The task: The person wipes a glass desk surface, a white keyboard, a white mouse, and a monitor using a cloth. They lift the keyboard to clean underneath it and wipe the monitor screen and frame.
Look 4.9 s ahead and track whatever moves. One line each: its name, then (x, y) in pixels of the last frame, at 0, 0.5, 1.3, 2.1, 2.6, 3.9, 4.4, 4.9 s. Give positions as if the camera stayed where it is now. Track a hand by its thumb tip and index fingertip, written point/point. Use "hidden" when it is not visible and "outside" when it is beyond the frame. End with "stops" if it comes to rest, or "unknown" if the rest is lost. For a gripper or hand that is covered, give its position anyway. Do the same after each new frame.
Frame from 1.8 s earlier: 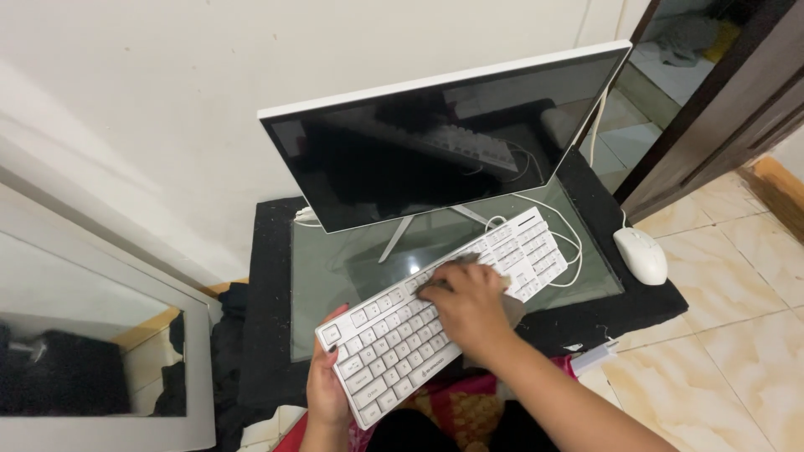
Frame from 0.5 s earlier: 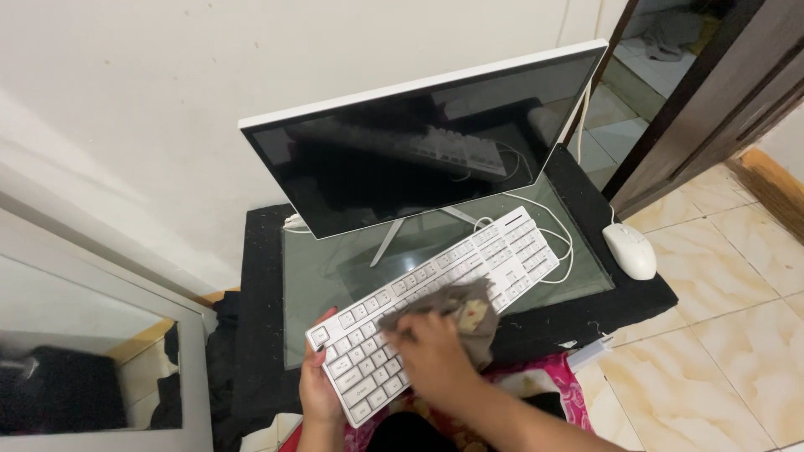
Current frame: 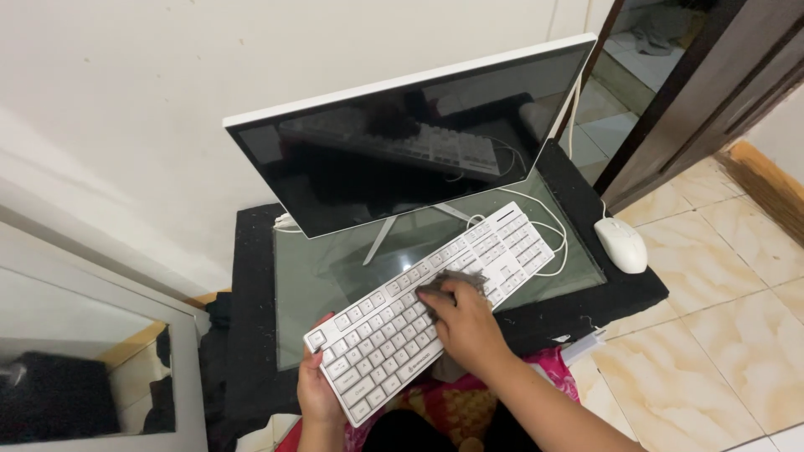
gray-brown cloth: (460, 299) (508, 280) (509, 289) (493, 291) (491, 286) (496, 292) (502, 296) (494, 275)
left hand: (323, 353)/(329, 318) (304, 360)/(315, 321) (302, 360)/(316, 325) (310, 352)/(321, 320) (312, 355)/(321, 324) (316, 356)/(326, 329) (313, 357)/(323, 328) (306, 358)/(317, 325)
right hand: (447, 317)/(423, 292) (530, 266)/(517, 235) (544, 270)/(535, 260) (459, 322)/(447, 318) (459, 316)/(450, 316) (464, 318)/(449, 305) (474, 308)/(462, 295) (519, 257)/(507, 225)

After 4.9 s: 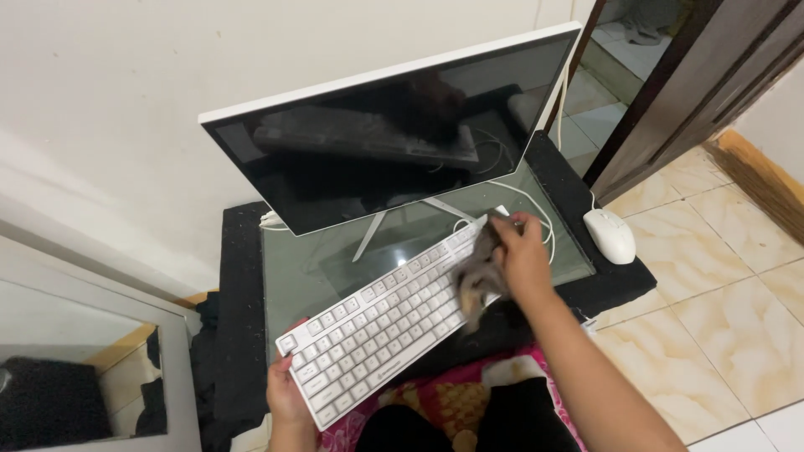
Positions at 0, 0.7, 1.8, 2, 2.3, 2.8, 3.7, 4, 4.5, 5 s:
white keyboard: (412, 314) (416, 315) (421, 305) (426, 307) (425, 308) (427, 307) (431, 303) stops
gray-brown cloth: (481, 270) (529, 253) (409, 315) (412, 315) (414, 315) (415, 315) (413, 319) (418, 319) stops
left hand: (292, 358)/(303, 324) (294, 362)/(306, 326) (291, 346)/(313, 322) (299, 344)/(313, 323) (301, 344)/(315, 322) (301, 343)/(319, 320) (306, 340)/(321, 324) (308, 340)/(324, 323) (310, 341)/(321, 325) (312, 343)/(328, 328)
right hand: (506, 252)/(493, 219) (550, 221)/(566, 199) (338, 351)/(311, 343) (335, 346)/(317, 331) (328, 347)/(311, 332) (348, 342)/(315, 343) (338, 346)/(318, 320) (344, 343)/(325, 318) (355, 343)/(324, 326) (348, 332)/(330, 312)

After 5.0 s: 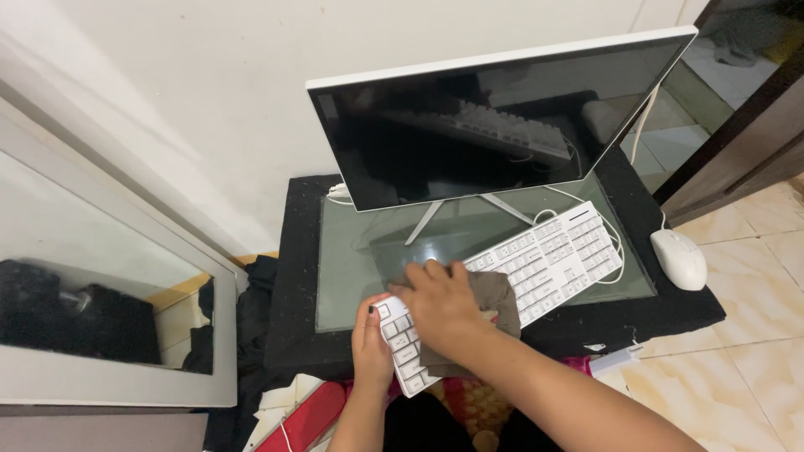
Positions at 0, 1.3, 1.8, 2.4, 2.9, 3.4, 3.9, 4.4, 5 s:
white keyboard: (499, 296) (494, 292) (491, 289) (481, 278) (458, 282) (445, 303) (431, 296) stops
gray-brown cloth: (482, 306) (473, 327) (478, 326) (464, 308) (535, 287) (483, 291) (531, 249) (533, 254) (554, 268)
left hand: (374, 311)/(389, 300) (367, 302)/(382, 290) (360, 299)/(378, 288) (358, 296)/(383, 286) (335, 297)/(348, 286) (310, 301)/(323, 288) (301, 289)/(313, 273) (305, 292)/(316, 275) (296, 295)/(305, 284)
right hand: (410, 307)/(394, 285) (411, 357)/(389, 343) (425, 357)/(422, 348) (406, 340)/(386, 325) (559, 249)/(546, 229) (422, 277)/(419, 278) (544, 242)/(531, 208) (559, 271)/(550, 239) (564, 285)/(550, 262)

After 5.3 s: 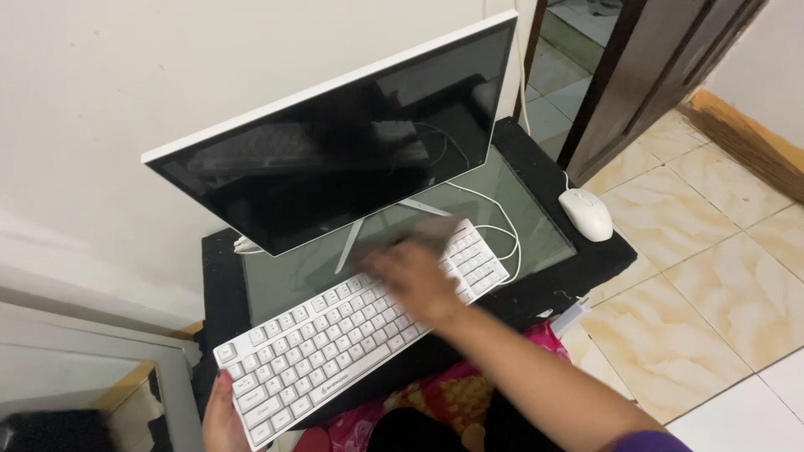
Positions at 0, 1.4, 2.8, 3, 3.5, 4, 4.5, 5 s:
white keyboard: (364, 330) (387, 305) (396, 302) stops
gray-brown cloth: (415, 244) (552, 258) (589, 258) (558, 269) (546, 268) (547, 307) (545, 310) (546, 313)
white wired mouse: (585, 215) (574, 214) (526, 275) (525, 279) (520, 291) (520, 284) stops
left hand: (224, 375)/(242, 349) (266, 331)/(267, 335) (499, 250)/(541, 262) (504, 250)/(536, 258) (499, 271)/(518, 273) (500, 269)/(521, 283) (495, 265)/(510, 275) (497, 260)/(521, 270)
right hand: (381, 278)/(364, 260) (560, 230)/(592, 213) (592, 231)/(602, 215) (546, 280)/(543, 255) (541, 251)/(536, 238) (540, 282)/(539, 255) (541, 310)/(533, 283) (536, 313)/(524, 293)

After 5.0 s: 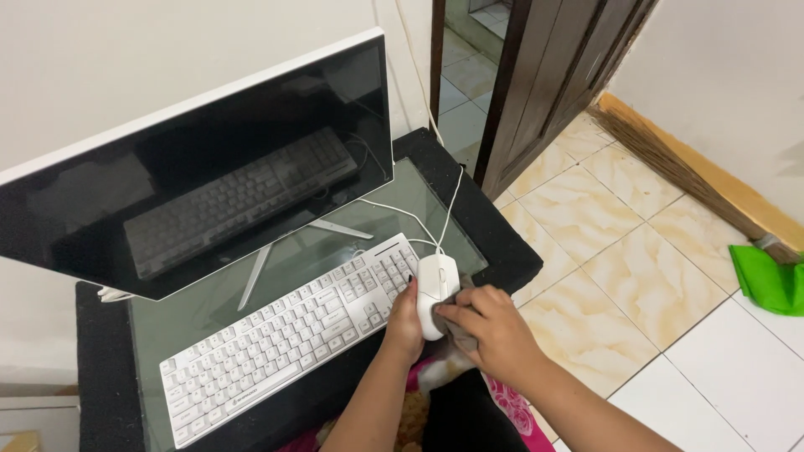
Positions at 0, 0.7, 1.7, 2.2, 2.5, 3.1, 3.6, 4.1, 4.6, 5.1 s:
gray-brown cloth: (459, 331) (456, 323) (453, 324) (449, 350) (459, 322) (463, 318) (461, 323) (453, 325) (480, 315) (460, 337)
white wired mouse: (437, 295) (431, 294) (431, 292) (431, 279) (434, 293) (439, 294) (439, 297) (432, 292) (434, 291) (438, 296)
left hand: (415, 277)/(441, 285) (408, 273)/(437, 282) (409, 274)/(432, 265) (405, 266)/(450, 272) (420, 275)/(448, 280) (432, 288)/(444, 273) (428, 289)/(444, 272) (417, 280)/(441, 277) (414, 276)/(449, 267) (415, 271)/(430, 255)
right hand: (449, 332)/(437, 312) (458, 308)/(449, 282) (447, 313)/(440, 293) (449, 358)/(434, 327) (452, 255)/(450, 240) (449, 256)/(445, 239) (449, 263)/(445, 247) (453, 297)/(443, 277) (491, 269)/(477, 264) (464, 318)/(456, 304)

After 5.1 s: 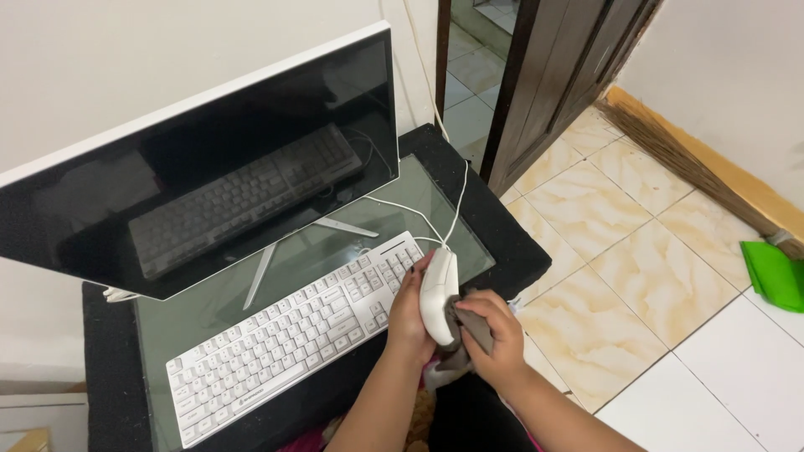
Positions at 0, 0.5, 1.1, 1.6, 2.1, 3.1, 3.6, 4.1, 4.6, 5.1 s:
gray-brown cloth: (462, 339) (459, 351) (449, 361) (473, 340) (491, 320) (497, 284) (490, 286) (434, 279) (364, 328) (325, 331)
white wired mouse: (440, 296) (434, 295) (435, 294) (436, 295) (461, 264) (467, 244) stops
left hand: (416, 271)/(432, 254) (419, 279)/(441, 280) (413, 277)/(451, 275) (417, 276)/(450, 271) (485, 267)/(449, 234) (477, 247)/(450, 222) (470, 280)/(468, 269) (206, 368)/(159, 362) (180, 396)/(157, 373) (199, 392)/(175, 370)
right hand: (466, 320)/(458, 306) (440, 316)/(438, 296) (437, 335)/(430, 308) (454, 304)/(452, 278) (510, 288)/(505, 270) (504, 238)/(506, 226) (496, 254)/(500, 235) (428, 258)/(416, 229) (317, 342)/(297, 326) (307, 348)/(284, 338)

